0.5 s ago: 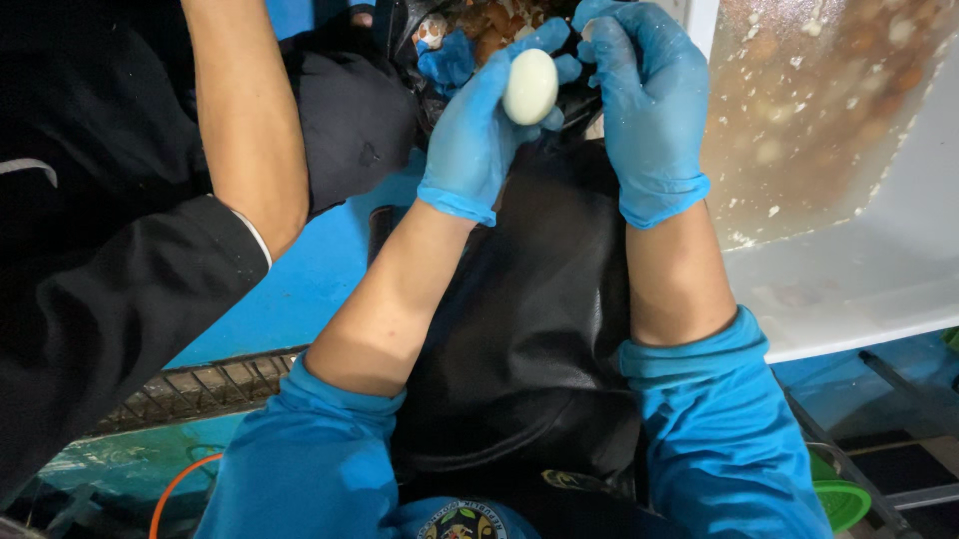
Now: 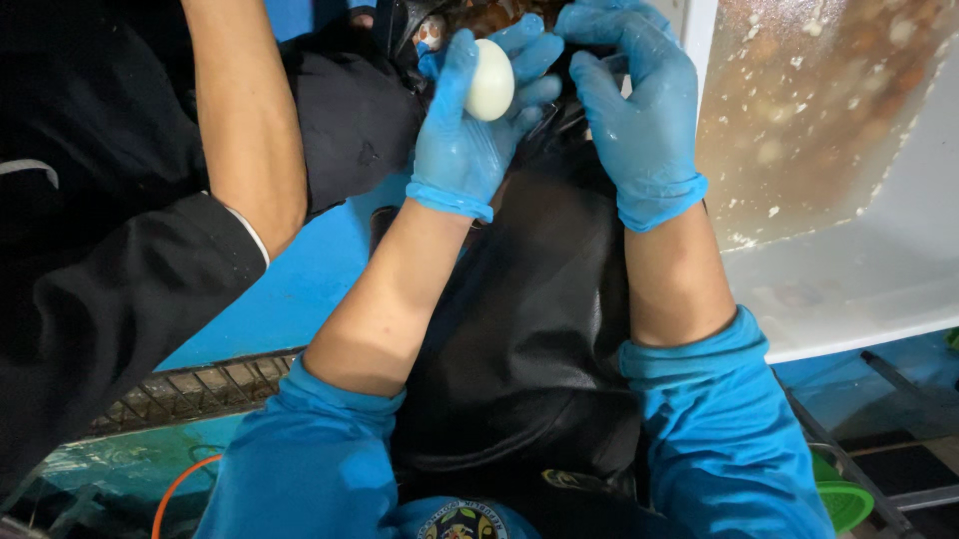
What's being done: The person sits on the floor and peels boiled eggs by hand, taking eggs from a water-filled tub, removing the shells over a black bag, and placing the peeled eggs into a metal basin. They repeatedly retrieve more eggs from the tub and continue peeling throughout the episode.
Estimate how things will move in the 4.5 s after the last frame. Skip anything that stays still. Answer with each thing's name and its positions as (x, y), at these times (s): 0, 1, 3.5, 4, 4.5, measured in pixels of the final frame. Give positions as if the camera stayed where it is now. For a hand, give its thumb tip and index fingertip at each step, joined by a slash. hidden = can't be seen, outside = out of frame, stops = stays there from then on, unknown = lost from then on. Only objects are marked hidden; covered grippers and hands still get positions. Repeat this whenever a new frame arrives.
peeled white boiled egg: (487, 79) (561, 73) hidden hidden hidden
left hand: (459, 43)/(530, 27) (508, 60)/(554, 65) unknown
right hand: (578, 52)/(568, 14) (547, 77)/(539, 38) outside (623, 118)/(655, 97) (615, 47)/(628, 44)

